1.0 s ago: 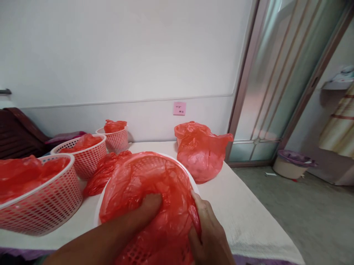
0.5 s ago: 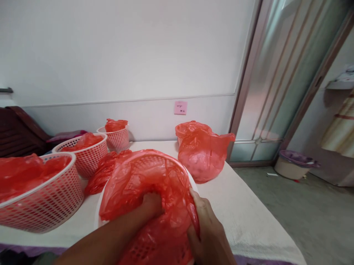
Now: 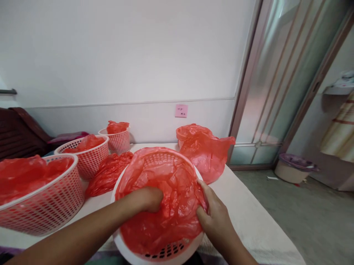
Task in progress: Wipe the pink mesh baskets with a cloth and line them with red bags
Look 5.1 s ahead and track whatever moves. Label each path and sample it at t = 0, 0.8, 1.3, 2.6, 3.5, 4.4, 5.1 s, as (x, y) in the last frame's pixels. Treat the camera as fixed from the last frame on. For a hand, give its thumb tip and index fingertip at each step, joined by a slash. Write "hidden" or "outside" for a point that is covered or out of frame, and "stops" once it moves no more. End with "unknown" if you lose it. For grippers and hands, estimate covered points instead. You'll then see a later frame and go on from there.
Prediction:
pink mesh basket: (159, 210) (168, 202) (167, 201) (167, 202) (167, 200) (167, 205) (169, 212)
red plastic liner bag: hidden (170, 180) (171, 179) (167, 182) (169, 189) (170, 196) (173, 206)
right hand: (202, 205)/(197, 180) (201, 180)/(203, 172) (207, 189)/(204, 187) (206, 198)/(206, 202) (211, 187)/(209, 191) (211, 186)/(217, 194) (209, 179)/(214, 167)

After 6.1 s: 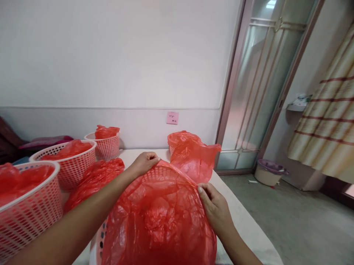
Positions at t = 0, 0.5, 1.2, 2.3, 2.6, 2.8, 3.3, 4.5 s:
pink mesh basket: (153, 222) (153, 222) (156, 217) (159, 210) (161, 211) (160, 211) (157, 206) (155, 207)
red plastic liner bag: (159, 216) (162, 215) (161, 211) (162, 208) (165, 209) (164, 209) (160, 203) (164, 195)
left hand: (162, 159)/(157, 164) (161, 155)/(159, 156) (161, 160)/(158, 161) (162, 166)/(158, 167) (161, 178)/(159, 177) (152, 169)/(152, 168) (149, 164)/(146, 166) (148, 162)/(146, 164)
right hand: (198, 187)/(196, 192) (200, 183)/(199, 193) (197, 182)/(193, 183) (190, 177)/(186, 171) (192, 177)/(188, 175) (193, 179)/(191, 178) (187, 174)/(190, 177) (177, 168)/(173, 174)

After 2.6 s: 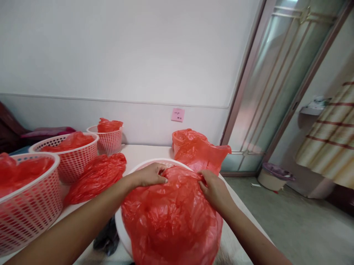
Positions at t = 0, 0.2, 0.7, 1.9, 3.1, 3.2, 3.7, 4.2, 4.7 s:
pink mesh basket: (167, 216) (167, 216) (163, 210) (160, 209) (164, 214) (164, 214) (163, 216) stops
red plastic liner bag: (171, 213) (171, 214) (166, 207) (170, 197) (166, 200) (166, 199) (164, 202) (163, 197) (164, 201)
left hand: (168, 180)/(166, 178) (158, 169)/(158, 168) (155, 164)/(152, 165) (153, 160)/(151, 162) (122, 166)/(123, 168) (122, 167)/(124, 170) (116, 185)/(113, 186) (120, 181)/(117, 187) (115, 192)/(115, 190)
right hand: (201, 180)/(197, 177) (202, 182)/(200, 181) (196, 177)/(200, 180) (185, 169)/(180, 176) (196, 189)/(193, 186) (195, 191)/(193, 187) (194, 195)/(192, 190) (193, 197)/(190, 191) (194, 201)/(193, 196)

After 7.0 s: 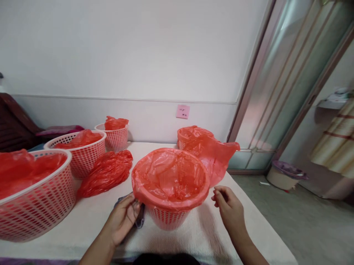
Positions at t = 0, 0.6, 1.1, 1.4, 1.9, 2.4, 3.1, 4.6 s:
pink mesh basket: (170, 194) (172, 194) (171, 194) (170, 193) (170, 193) (172, 194) (182, 203) (172, 206)
red plastic liner bag: (170, 179) (171, 180) (170, 180) (169, 178) (170, 179) (172, 180) (182, 199) (172, 203)
left hand: (137, 196)/(137, 192) (169, 210)/(163, 208) (159, 212)/(154, 210) (140, 194)/(140, 194) (128, 192)/(128, 190) (148, 195)/(146, 187) (131, 181)/(139, 187) (135, 175)/(130, 176)
right hand: (214, 189)/(213, 190) (200, 199)/(200, 207) (204, 198)/(202, 203) (208, 189)/(207, 195) (208, 198)/(208, 202) (206, 179)/(206, 182) (221, 200)/(215, 194) (214, 202)/(209, 196)

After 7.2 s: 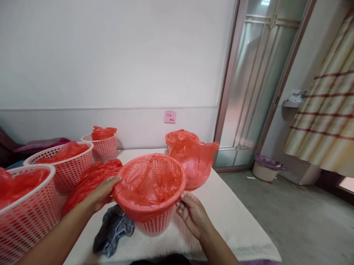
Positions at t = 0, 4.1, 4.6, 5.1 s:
pink mesh basket: (151, 197) (123, 179) stops
red plastic liner bag: (150, 185) (175, 169) stops
pink mesh basket: (25, 213) (25, 213) outside (7, 206)
crumpled red plastic bag: (18, 186) (18, 186) outside (31, 193)
left hand: (125, 177)/(123, 182) outside/(5, 248) outside outside

